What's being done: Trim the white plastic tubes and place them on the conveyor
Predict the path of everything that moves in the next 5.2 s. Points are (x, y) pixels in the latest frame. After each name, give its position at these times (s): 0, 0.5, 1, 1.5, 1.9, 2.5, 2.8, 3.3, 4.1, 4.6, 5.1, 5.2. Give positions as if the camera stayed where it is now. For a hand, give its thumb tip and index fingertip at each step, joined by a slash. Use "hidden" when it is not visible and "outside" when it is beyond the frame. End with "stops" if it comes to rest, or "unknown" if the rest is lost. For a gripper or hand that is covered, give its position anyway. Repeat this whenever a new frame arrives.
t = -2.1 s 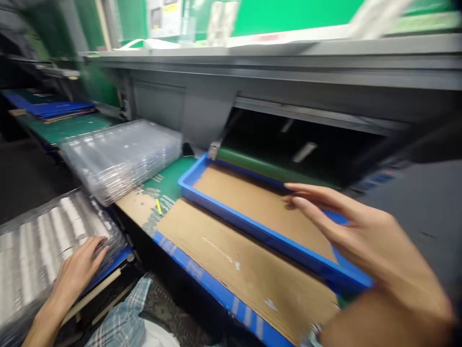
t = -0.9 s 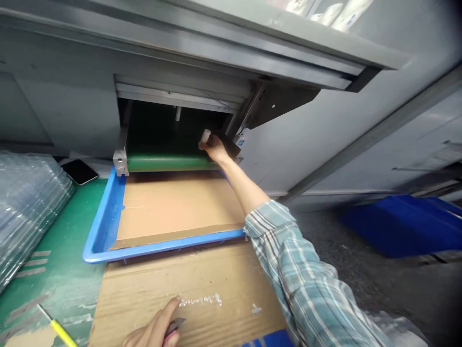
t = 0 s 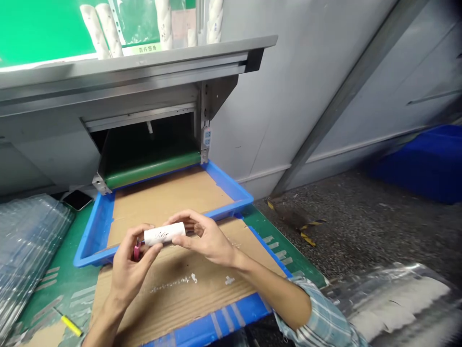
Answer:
white plastic tube: (165, 233) (166, 242) (167, 243) (165, 243) (163, 243) (166, 245) stops
pink utility knife: (137, 251) (140, 261) stops
left hand: (159, 239)/(151, 232) (155, 252)/(154, 239) (157, 251)/(156, 241) (156, 253)/(155, 239) (156, 253)/(154, 238) (158, 257)/(157, 239) stops
right hand: (169, 244)/(169, 224) (170, 248)/(170, 229) (170, 248)/(171, 231) (171, 246)/(169, 228) (175, 240)/(167, 227) (179, 238)/(172, 232) (180, 237)/(173, 233) (179, 238)/(171, 231) (179, 238)/(174, 233) (179, 239)/(172, 233) stops

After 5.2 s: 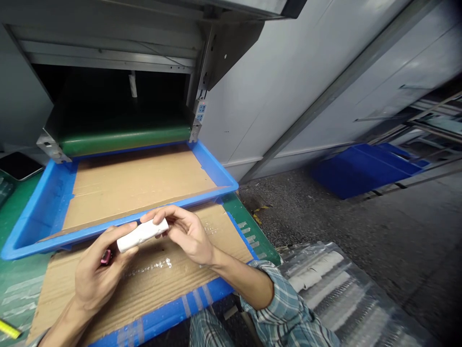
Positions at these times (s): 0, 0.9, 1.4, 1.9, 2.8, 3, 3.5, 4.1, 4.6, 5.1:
white plastic tube: (143, 234) (130, 235) (112, 169) (126, 171) (122, 178) (120, 180) (118, 192) stops
pink utility knife: (106, 257) (78, 268) (56, 200) (75, 188) (57, 203) (65, 219) outside outside outside outside
left hand: (132, 245)/(132, 229) (118, 244)/(115, 224) (102, 183)/(98, 167) (66, 194)/(81, 199) (67, 201)/(63, 218) (95, 206)/(65, 224) (107, 207)/(99, 191) (105, 207)/(99, 194) (107, 206)/(102, 188) (106, 209)/(96, 185)
right hand: (162, 233)/(155, 225) (153, 227)/(141, 220) (137, 180)/(115, 149) (139, 179)/(127, 160) (135, 185)/(120, 168) (134, 186)/(118, 170) (129, 199)/(110, 182) (128, 199)/(108, 185) (131, 198)/(109, 183) (131, 201)/(112, 184)

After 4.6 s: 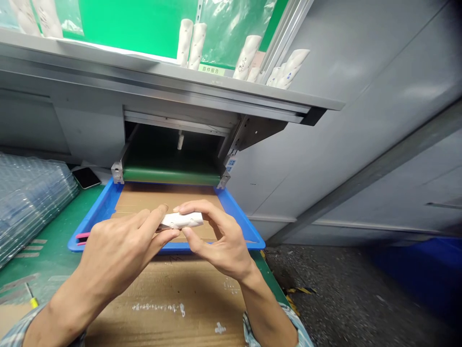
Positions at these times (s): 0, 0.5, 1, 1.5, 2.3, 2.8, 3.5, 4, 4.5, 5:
white plastic tube: (180, 221) (179, 222) (178, 221) (179, 221) (177, 221) (179, 215) (178, 216) (176, 220) (170, 223) (173, 223)
pink utility knife: (84, 237) (83, 239) (80, 239) (89, 235) (141, 232) (139, 231) (138, 228) (139, 227) (149, 229) (153, 225)
left hand: (172, 228)/(162, 213) (170, 229)/(160, 210) (170, 228)/(159, 212) (169, 229)/(167, 218) (164, 225)/(172, 217) (168, 223)/(169, 208) (166, 224)/(166, 210) (166, 225)/(164, 211) (169, 226)/(162, 221) (170, 229)/(153, 232)
right hand: (185, 227)/(180, 213) (184, 229)/(180, 214) (183, 229)/(178, 215) (185, 230)/(179, 215) (185, 230)/(180, 214) (183, 229)/(184, 195) (181, 229)/(182, 194) (179, 232)/(181, 193) (168, 232)/(167, 215) (178, 229)/(166, 210)

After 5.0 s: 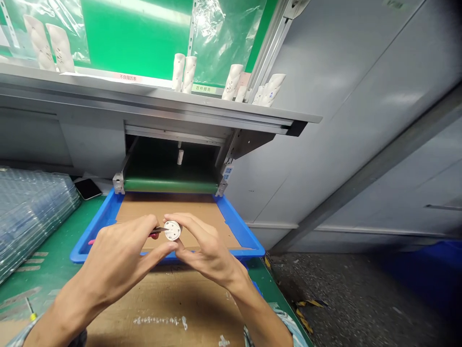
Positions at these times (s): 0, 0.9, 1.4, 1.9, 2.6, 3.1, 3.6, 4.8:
pink utility knife: (154, 233) (155, 240) (156, 235) (156, 236) (159, 238) (161, 241) (163, 243) (168, 228)
left hand: (169, 237)/(154, 240) (170, 240)/(154, 245) (171, 241)/(150, 242) (170, 241)/(149, 243) (170, 244)/(150, 247) (171, 244)/(154, 252) (173, 246)/(156, 255) (161, 234)/(172, 217)
right hand: (177, 236)/(165, 219) (175, 240)/(163, 222) (176, 241)/(162, 225) (175, 242)/(161, 223) (174, 237)/(170, 224) (173, 236)/(176, 227) (175, 238)/(179, 231) (178, 227)/(181, 215)

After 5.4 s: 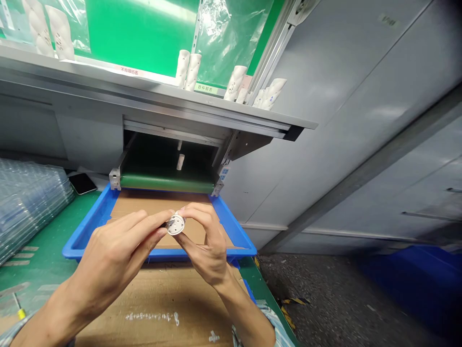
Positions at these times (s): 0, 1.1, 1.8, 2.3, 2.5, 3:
pink utility knife: (166, 226) (170, 227) (160, 246) (156, 251) (158, 243) (148, 240)
left hand: (159, 231)/(171, 215) (165, 242)/(170, 214) (168, 244)/(177, 209) (165, 238)/(173, 238) (170, 237)/(179, 220) (170, 236)/(171, 218)

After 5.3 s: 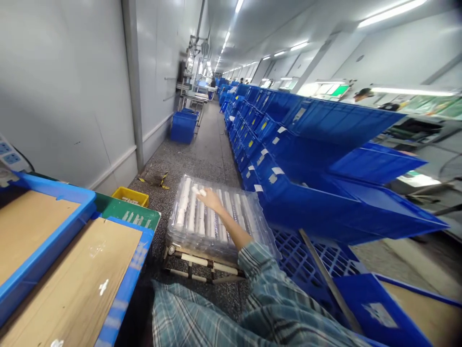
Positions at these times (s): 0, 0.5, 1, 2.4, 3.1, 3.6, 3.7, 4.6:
white plastic tube: (200, 192) (197, 177) hidden hidden hidden hidden hidden hidden
right hand: (197, 194)/(199, 191) (191, 178)/(194, 175) outside unknown

